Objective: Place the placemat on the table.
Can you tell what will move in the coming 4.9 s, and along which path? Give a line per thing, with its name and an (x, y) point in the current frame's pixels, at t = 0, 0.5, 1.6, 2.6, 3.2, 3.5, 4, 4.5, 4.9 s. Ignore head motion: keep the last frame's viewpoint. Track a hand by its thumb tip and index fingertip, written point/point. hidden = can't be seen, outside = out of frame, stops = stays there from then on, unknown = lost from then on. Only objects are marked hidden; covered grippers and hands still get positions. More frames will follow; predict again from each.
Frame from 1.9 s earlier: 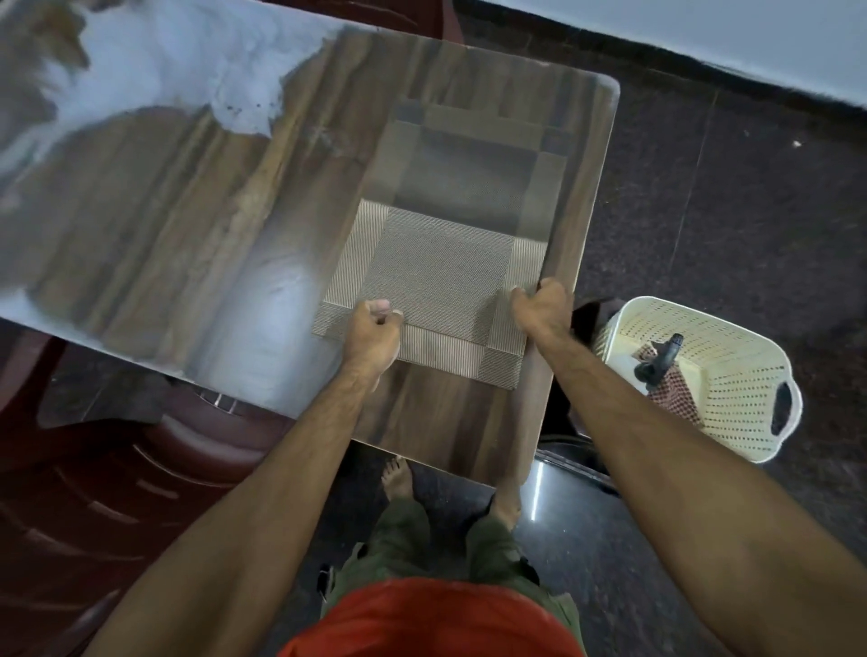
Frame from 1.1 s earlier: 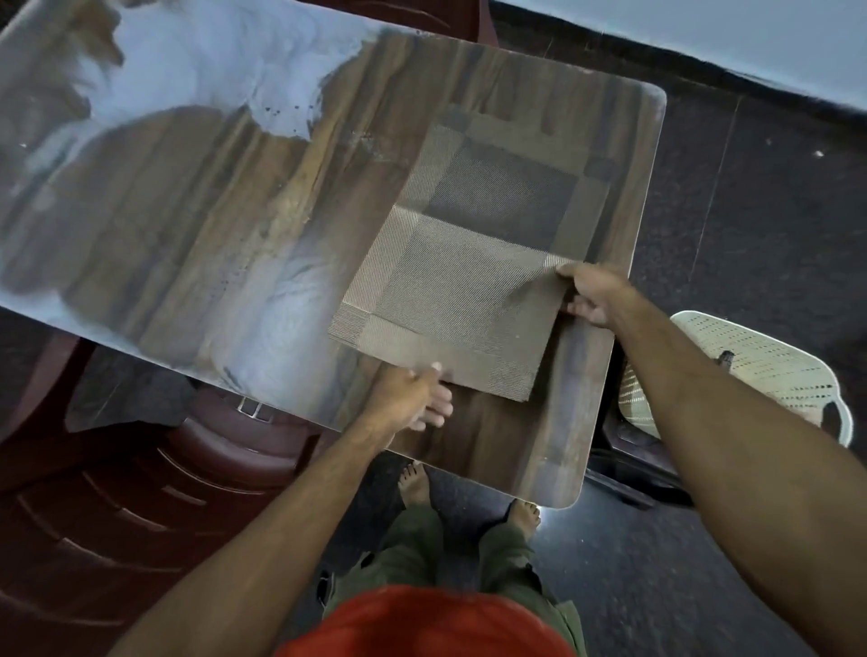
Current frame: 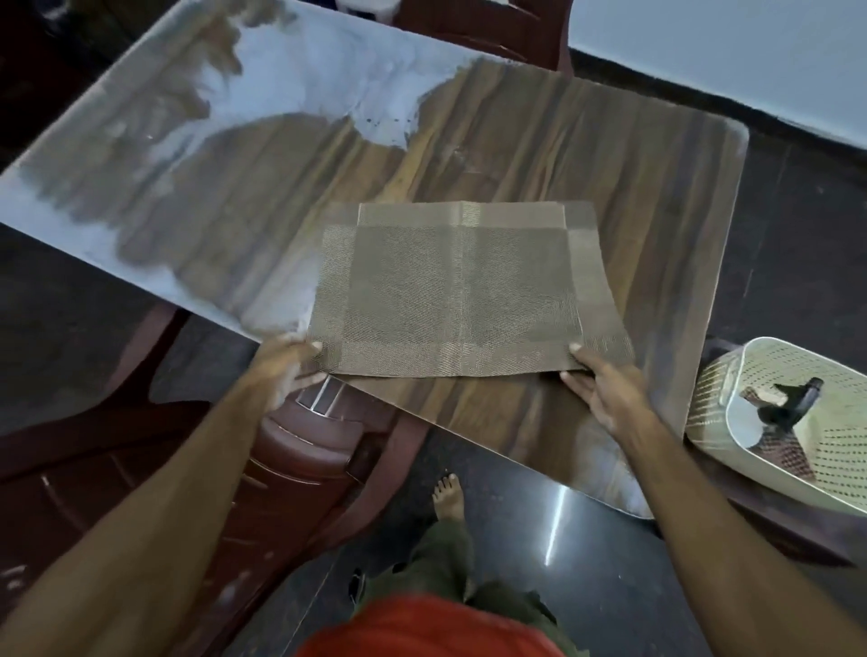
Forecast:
brown woven placemat: (463, 286) (414, 304) (304, 259) (295, 253) (302, 247) (302, 239) (310, 239) (313, 214) (320, 211)
left hand: (323, 345)/(323, 338) (254, 315)/(247, 298) (177, 266)/(163, 262) (168, 250)/(159, 263) (202, 285)/(207, 249) (207, 282)/(198, 237) (197, 257)/(189, 236) (181, 198)/(190, 203) (199, 225)/(207, 220)
right hand: (570, 349)/(576, 339) (528, 387)/(539, 375) (401, 364)/(429, 364) (387, 347)/(413, 363) (359, 350)/(393, 351) (357, 332)/(394, 340) (378, 348)/(403, 342) (382, 311)/(418, 304) (399, 304)/(436, 289)

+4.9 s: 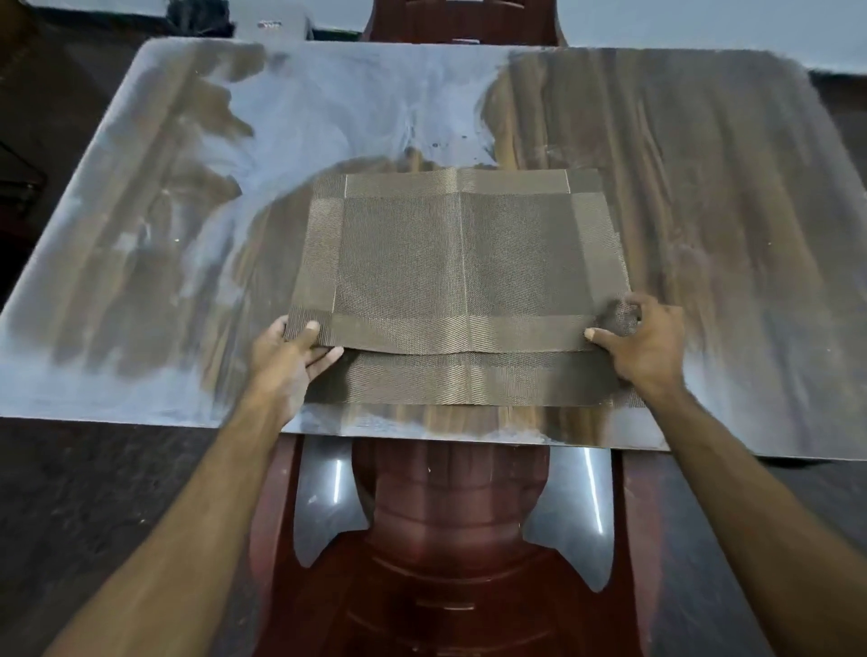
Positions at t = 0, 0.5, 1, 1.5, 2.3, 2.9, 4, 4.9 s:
brown woven placemat: (462, 257) (465, 188) (448, 143) (446, 123) (445, 111) stops
left hand: (315, 322)/(314, 314) (307, 220)/(310, 223) (305, 191)/(299, 200) (316, 172)/(313, 179) (327, 169)/(302, 156) (333, 171)/(320, 166) (334, 174)/(318, 165) (349, 167)/(346, 155)
right hand: (585, 332)/(619, 301) (613, 231)/(613, 232) (572, 203)/(589, 192) (573, 181)/(578, 174) (554, 179)/(557, 178) (556, 175)/(558, 169) (556, 170)/(560, 173) (552, 170)/(559, 161)

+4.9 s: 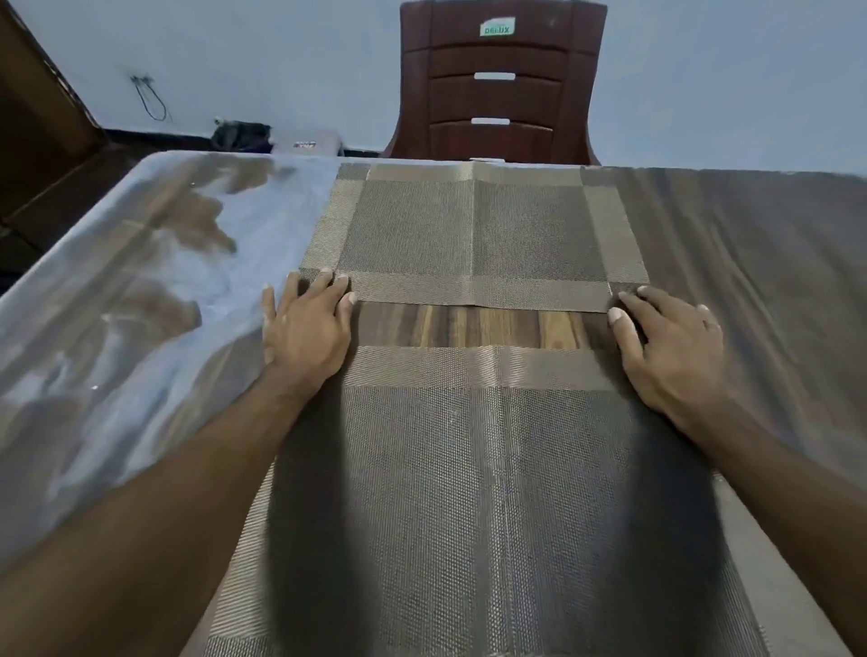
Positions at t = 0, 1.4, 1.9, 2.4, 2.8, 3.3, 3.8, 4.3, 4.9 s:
brown woven placemat: (496, 497) (482, 519) (472, 525) (468, 529) (472, 531) (461, 534) (457, 546) stops
left hand: (344, 295)/(344, 279) outside/(304, 584) outside/(284, 588) outside/(457, 581) outside/(443, 573) outside/(317, 544) outside/(310, 547) outside/(307, 548) outside/(290, 553)
right hand: (617, 311)/(620, 296) outside/(693, 609) outside/(680, 603) outside/(596, 592) outside/(613, 588) outside/(648, 588) outside/(644, 595) outside/(644, 595) outside/(643, 597)

